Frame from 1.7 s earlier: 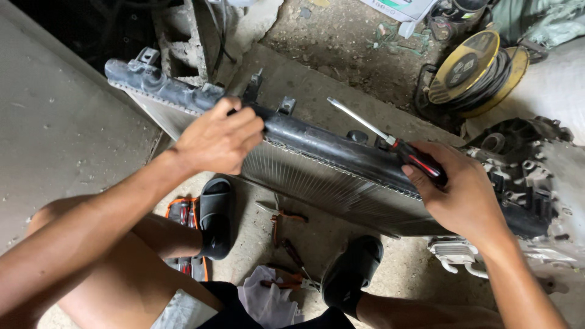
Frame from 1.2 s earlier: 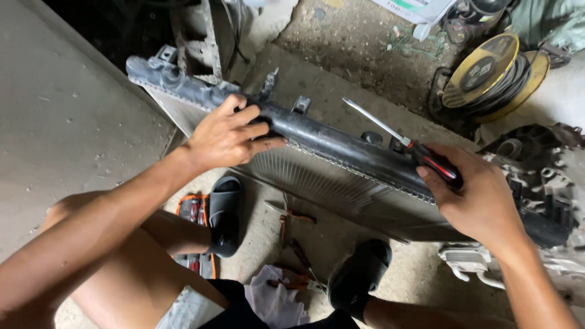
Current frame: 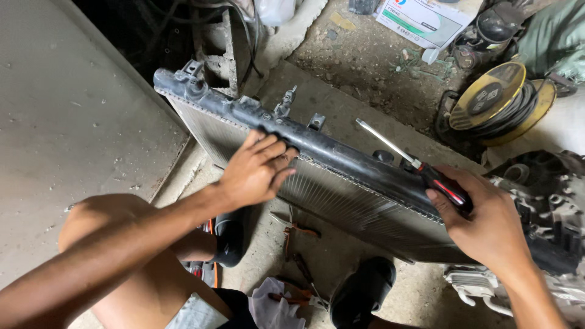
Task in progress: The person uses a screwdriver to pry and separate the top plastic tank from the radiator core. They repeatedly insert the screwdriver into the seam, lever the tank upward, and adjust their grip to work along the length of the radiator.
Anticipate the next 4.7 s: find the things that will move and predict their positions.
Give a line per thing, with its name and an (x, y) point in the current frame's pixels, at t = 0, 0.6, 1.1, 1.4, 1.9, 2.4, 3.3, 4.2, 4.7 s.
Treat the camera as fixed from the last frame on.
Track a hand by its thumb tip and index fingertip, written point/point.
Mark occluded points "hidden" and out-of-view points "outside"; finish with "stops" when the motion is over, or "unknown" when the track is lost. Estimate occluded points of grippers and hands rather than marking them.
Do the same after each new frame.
red and black flathead screwdriver: (419, 165) (419, 162) (415, 164) (416, 166) (410, 168) (420, 164) (320, 179) (328, 144) (330, 129)
car radiator with black plastic tank: (346, 181) (342, 181) (345, 179) (346, 179) (349, 180) (346, 175) (317, 168) stops
left hand: (292, 170)/(293, 155) (292, 185)/(311, 162) (270, 165)/(300, 152) (274, 159)/(295, 148) (273, 148)/(285, 139) (276, 131)/(270, 104) (304, 152)/(308, 118) stops
right hand: (430, 194)/(441, 170) (430, 188)/(439, 166) (428, 193)/(439, 171) (428, 193)/(439, 171) (427, 195)/(434, 172) (428, 195)/(443, 168) (324, 191)/(338, 183) (384, 129)/(324, 150) (373, 105)/(331, 142)

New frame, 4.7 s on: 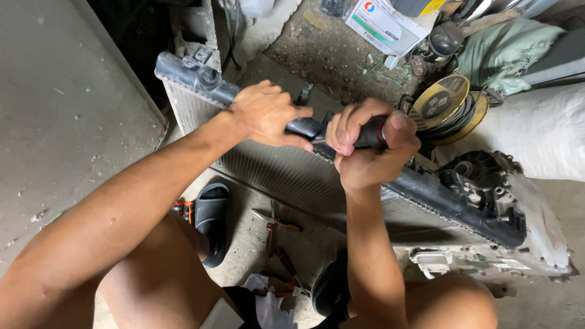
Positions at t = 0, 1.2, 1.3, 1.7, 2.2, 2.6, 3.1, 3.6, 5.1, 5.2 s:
red and black flathead screwdriver: (362, 135) (346, 170) (347, 166) (354, 127) (351, 111) (338, 129) (338, 137) (346, 97) (323, 131) (310, 148)
car radiator with black plastic tank: (320, 170) (318, 175) (318, 169) (319, 168) (322, 170) (314, 168) (320, 171) (317, 169) (306, 184) (304, 188)
left hand: (307, 154)/(308, 116) (310, 158)/(309, 119) (312, 157)/(308, 118) (316, 151)/(314, 114) (316, 145)/(313, 110) (308, 150)/(306, 117) (313, 152)/(312, 115) (306, 149)/(304, 116) (295, 171)/(291, 140) (294, 168)/(292, 132)
right hand: (410, 117)/(358, 146) (380, 139)/(346, 166) (388, 131)/(353, 155) (438, 79)/(401, 105) (428, 43)/(395, 71) (406, 69)/(375, 99) (402, 98)/(362, 122) (404, 29)/(384, 54) (364, 78)/(346, 106) (345, 96)/(326, 127)

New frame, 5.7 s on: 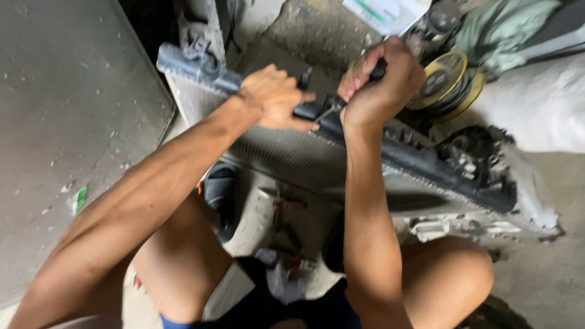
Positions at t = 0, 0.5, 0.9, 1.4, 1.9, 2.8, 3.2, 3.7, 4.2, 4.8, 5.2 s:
red and black flathead screwdriver: (343, 101) (347, 89) (342, 98) (366, 93) (355, 119) (342, 89) (353, 95) (328, 120) (329, 119) stops
left hand: (314, 132)/(311, 99) (315, 132)/(308, 104) (317, 132)/(310, 101) (320, 108)/(314, 92) (311, 132)/(308, 98) (313, 128)/(307, 99) (314, 131)/(310, 99) (308, 131)/(311, 96) (309, 131)/(305, 100) (315, 114)/(296, 98) (309, 128)/(314, 93)
right hand: (399, 43)/(370, 73) (398, 17)/(375, 52) (388, 30)/(364, 63) (425, 28)/(402, 57) (362, 96)/(360, 80) (393, 30)/(372, 56) (380, 59)/(358, 87) (340, 90)/(318, 116) (344, 80)/(318, 114) outside/(358, 10) (325, 77)/(314, 109)

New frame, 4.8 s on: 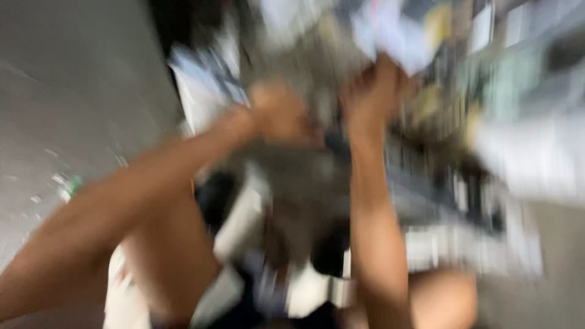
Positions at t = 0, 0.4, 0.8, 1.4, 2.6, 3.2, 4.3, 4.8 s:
red and black flathead screwdriver: (338, 148) (340, 147) (323, 164) (350, 95) (354, 118) (363, 123) (348, 103) (419, 184)
left hand: (320, 138)/(303, 119) (312, 150)/(321, 117) (309, 152)/(317, 119) (321, 142)/(316, 119) (321, 146)/(318, 122) (319, 153)/(317, 119) (322, 139)/(317, 120) (311, 149)/(313, 120)
right hand: (402, 10)/(373, 49) (337, 110)/(322, 137) (319, 136)/(310, 151) (405, 28)/(387, 62) (423, 57)/(400, 82) (422, 78)/(393, 107) (386, 33)/(380, 55) (393, 166)/(391, 187)

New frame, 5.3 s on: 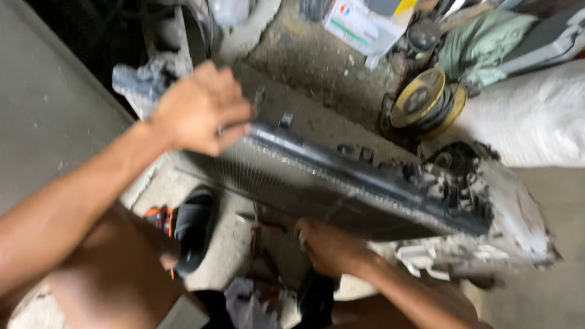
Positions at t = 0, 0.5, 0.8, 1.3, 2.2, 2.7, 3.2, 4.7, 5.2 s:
red and black flathead screwdriver: (306, 239) (321, 206) (349, 209) (399, 214) (397, 216) (397, 218) (396, 216) stops
left hand: (247, 130)/(248, 111) (254, 162)/(280, 154) (247, 156)/(264, 147) (237, 151)/(240, 141) (230, 153)/(248, 142) (221, 155)/(252, 145) (234, 159)/(265, 151) (244, 155)/(261, 147) (248, 156)/(259, 145)
right hand: (305, 245)/(300, 232) (299, 220)/(300, 211) (333, 171)/(352, 147) (338, 178)/(353, 150) stops

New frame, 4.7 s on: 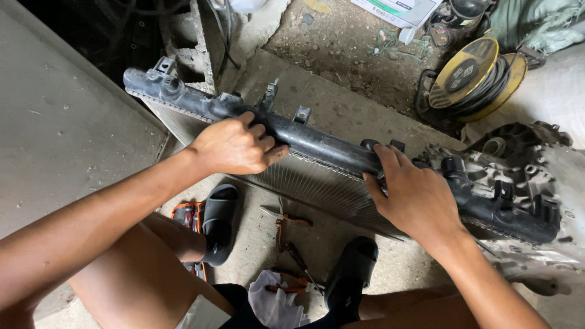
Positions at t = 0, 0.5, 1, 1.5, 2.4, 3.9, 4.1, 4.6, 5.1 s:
red and black flathead screwdriver: (434, 216) (434, 215) (434, 215) hidden hidden (302, 222) (326, 207) (384, 157) (322, 214)
left hand: (264, 152)/(281, 142) (268, 153)/(278, 140) (259, 151)/(279, 145) (268, 154)/(278, 142) (302, 152)/(295, 135) (307, 169)/(318, 135) (306, 170)/(319, 136) (308, 168)/(319, 139) (306, 167)/(315, 136)
right hand: (368, 176)/(385, 145) (368, 176)/(384, 145) (368, 176)/(384, 146) (368, 177)/(384, 147) (432, 145)/(415, 166) (244, 310)/(266, 285) (286, 274)/(304, 264) (420, 117)/(378, 165) (286, 261)/(304, 250)

